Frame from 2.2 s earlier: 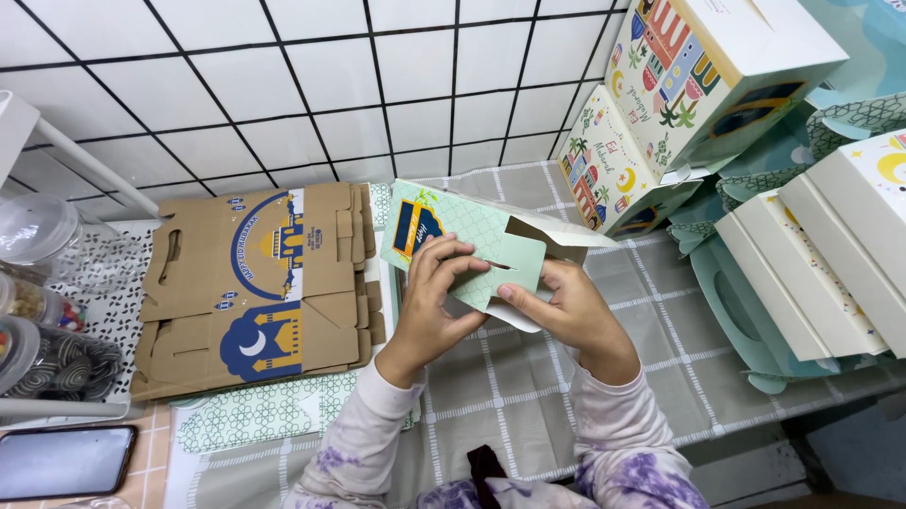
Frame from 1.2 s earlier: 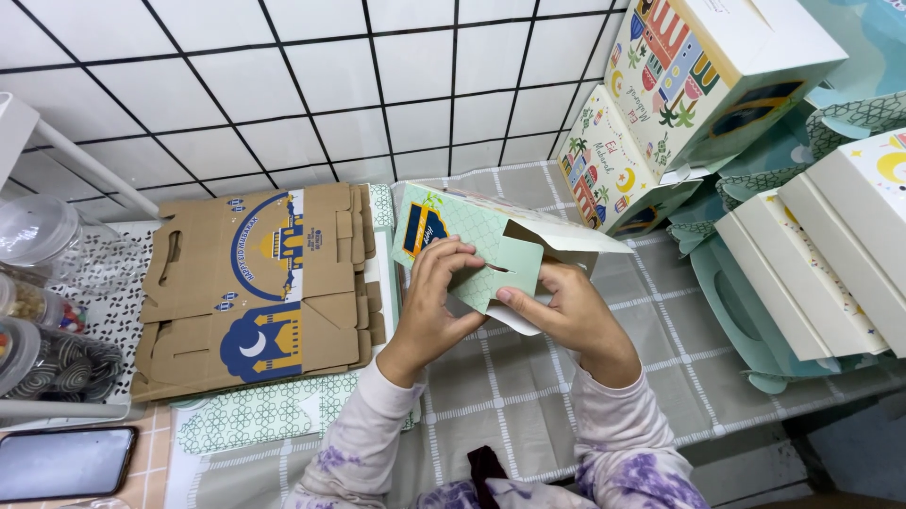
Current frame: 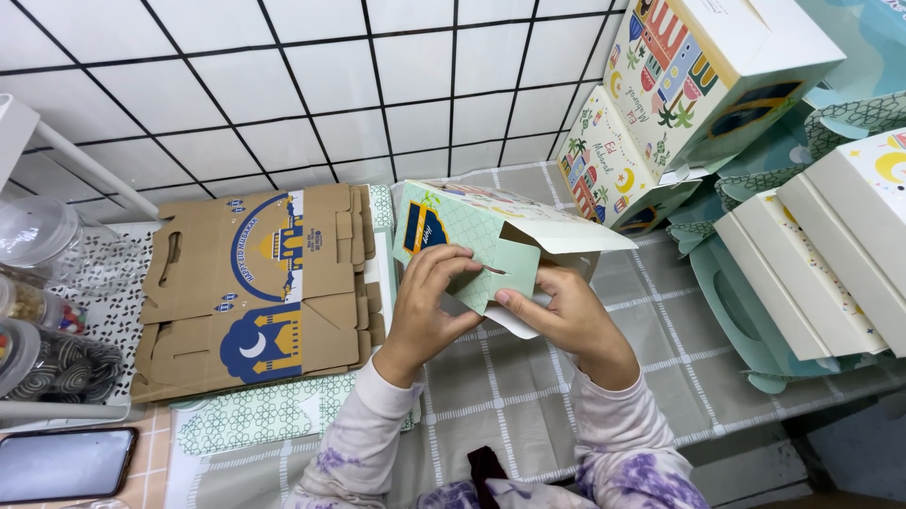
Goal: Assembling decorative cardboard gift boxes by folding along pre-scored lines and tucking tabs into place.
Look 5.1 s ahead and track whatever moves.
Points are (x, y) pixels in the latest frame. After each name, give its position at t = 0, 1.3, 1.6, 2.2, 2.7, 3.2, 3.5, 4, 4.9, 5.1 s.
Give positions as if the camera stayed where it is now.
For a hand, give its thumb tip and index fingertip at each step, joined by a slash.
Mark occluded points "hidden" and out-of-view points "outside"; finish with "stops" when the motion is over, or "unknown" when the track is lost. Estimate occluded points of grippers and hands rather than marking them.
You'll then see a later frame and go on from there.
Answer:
white and mint-green decorated gift box: (495, 253) (476, 243) (480, 241) (476, 242) (472, 270) (452, 259) (448, 256) (442, 253) (469, 217) (471, 221)
left hand: (489, 304)/(478, 267) (490, 299)/(489, 284) (492, 295)/(491, 280) (482, 288)/(473, 286) (452, 335)/(426, 220) (404, 324)/(365, 216) (385, 335)/(341, 212) (374, 311)/(360, 236) (437, 287)/(392, 218) (441, 289)/(407, 220)
right hand: (495, 293)/(497, 294) (495, 282)/(499, 250) (493, 284)/(498, 249) (496, 288)/(499, 223) (479, 350)/(461, 271) (680, 302)/(606, 243) (636, 313)/(590, 205) (555, 331)/(559, 212) (530, 251)/(533, 211) (534, 250)/(535, 231)

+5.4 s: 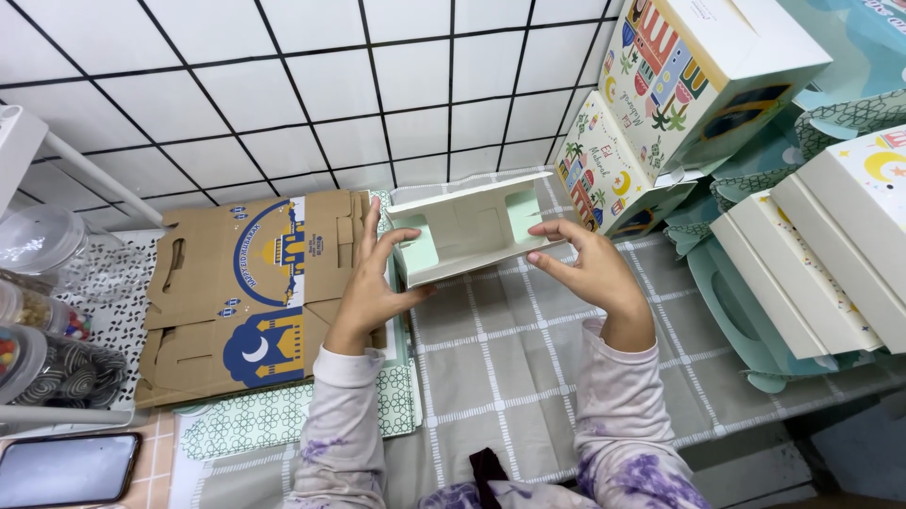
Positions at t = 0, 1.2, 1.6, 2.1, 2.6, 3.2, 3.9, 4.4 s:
white and mint-green decorated gift box: (473, 230) (475, 238) (484, 238) (485, 241) (486, 243) (489, 246) stops
left hand: (440, 292)/(420, 234) (435, 302)/(403, 217) (443, 301)/(416, 229) (465, 306)/(425, 238) (464, 308)/(425, 231) (468, 304)/(425, 240) (480, 314)/(444, 257) (483, 318)/(453, 265)
right hand: (531, 257)/(532, 233) (473, 269)/(456, 256) (466, 277)/(461, 256) (471, 279)/(467, 259) (473, 296)/(501, 204) (477, 293)/(477, 249) (487, 279)/(483, 260) (485, 276)/(488, 263)

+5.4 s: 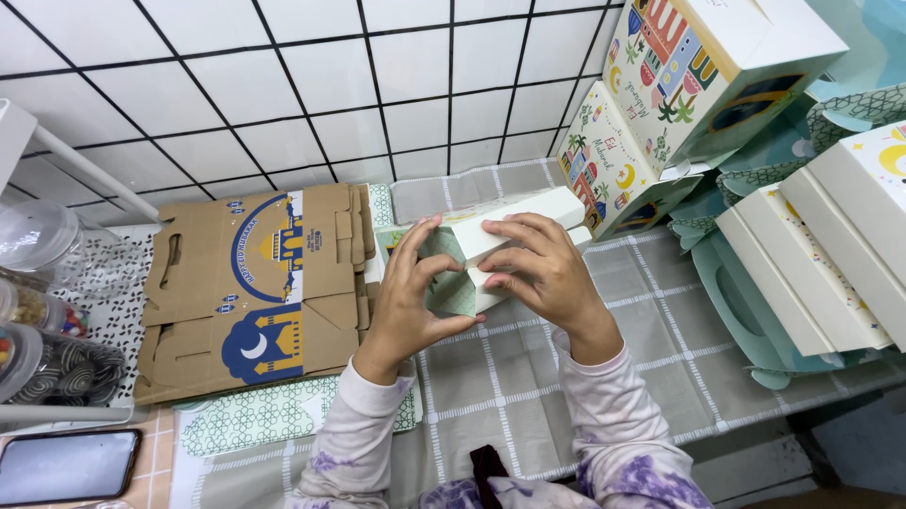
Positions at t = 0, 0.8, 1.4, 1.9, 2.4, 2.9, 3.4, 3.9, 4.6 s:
white and mint-green decorated gift box: (491, 249) (487, 253) (486, 253) (485, 250) (482, 247) (482, 247) (479, 246) (476, 244) (473, 236)
left hand: (485, 316)/(461, 264) (481, 314)/(458, 264) (483, 312)/(465, 271) (482, 311)/(465, 267) (479, 301)/(471, 266) (476, 301)/(467, 261) (473, 307)/(443, 255) (462, 311)/(432, 250) (431, 298)/(395, 225)
right hand: (481, 282)/(484, 266) (480, 280)/(491, 271) (479, 276)/(494, 266) (479, 274)/(485, 259) (475, 264)/(480, 257) (474, 264)/(474, 249) (474, 264)/(468, 257) (467, 264)/(459, 260) (521, 244)/(534, 211)

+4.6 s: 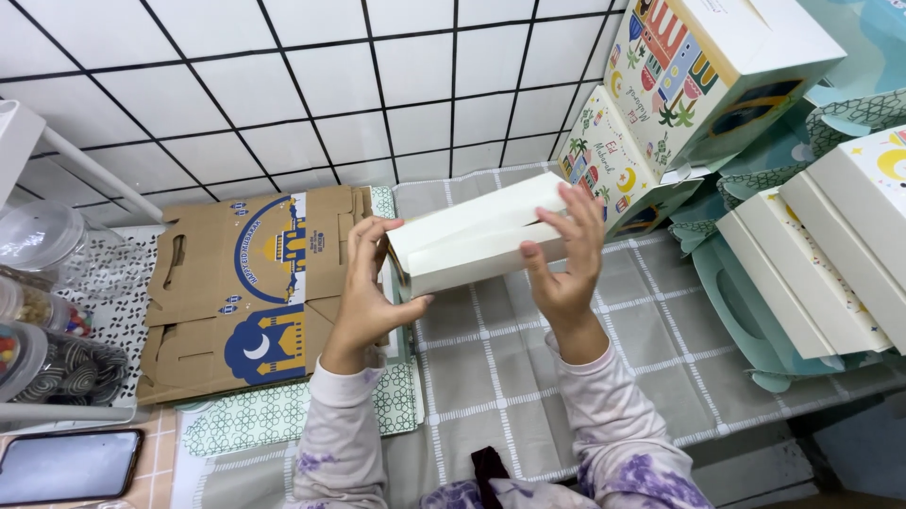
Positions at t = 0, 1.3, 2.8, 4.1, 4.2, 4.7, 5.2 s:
white and mint-green decorated gift box: (476, 238) (436, 255) (478, 257) (488, 264) stops
left hand: (434, 299)/(399, 226) (372, 299)/(335, 211) (444, 312)/(405, 232) (468, 322)/(437, 266) (469, 324)/(440, 268) (468, 316)/(440, 277) (457, 313)/(439, 242)
right hand: (524, 245)/(536, 213) (508, 308)/(532, 236) (499, 283)/(509, 244) (485, 291)/(483, 273) (485, 291)/(484, 275) (484, 281)/(486, 269) (472, 281)/(475, 245)

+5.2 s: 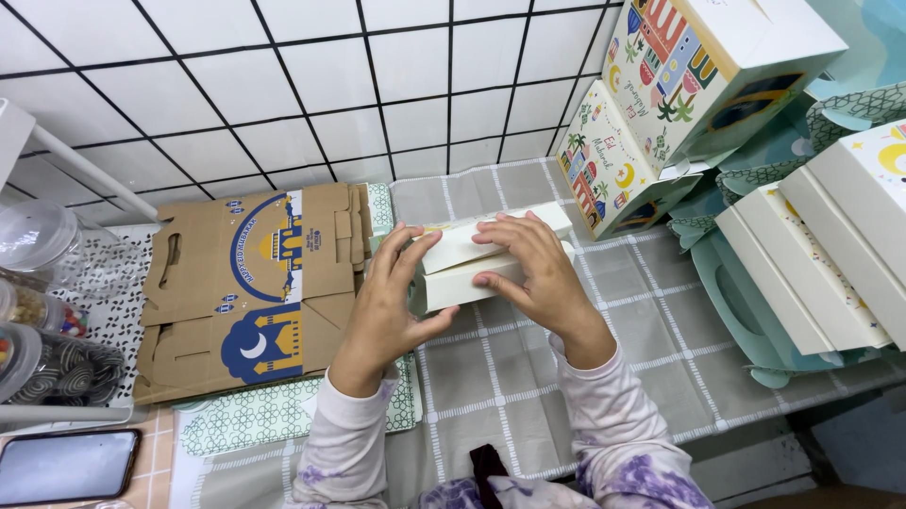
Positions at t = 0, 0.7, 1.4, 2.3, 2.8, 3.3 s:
white and mint-green decorated gift box: (486, 257) (476, 258) (468, 255) (459, 263) (457, 262) (492, 265)
left hand: (457, 309)/(438, 237) (446, 310)/(422, 228) (427, 306)/(398, 227) (410, 304)/(383, 224) (411, 298)/(382, 234) (463, 313)/(426, 220)
right hand: (472, 277)/(474, 241) (460, 281)/(448, 238) (515, 299)/(521, 207) (500, 311)/(527, 247) (509, 303)/(534, 253) (528, 261)/(553, 256)

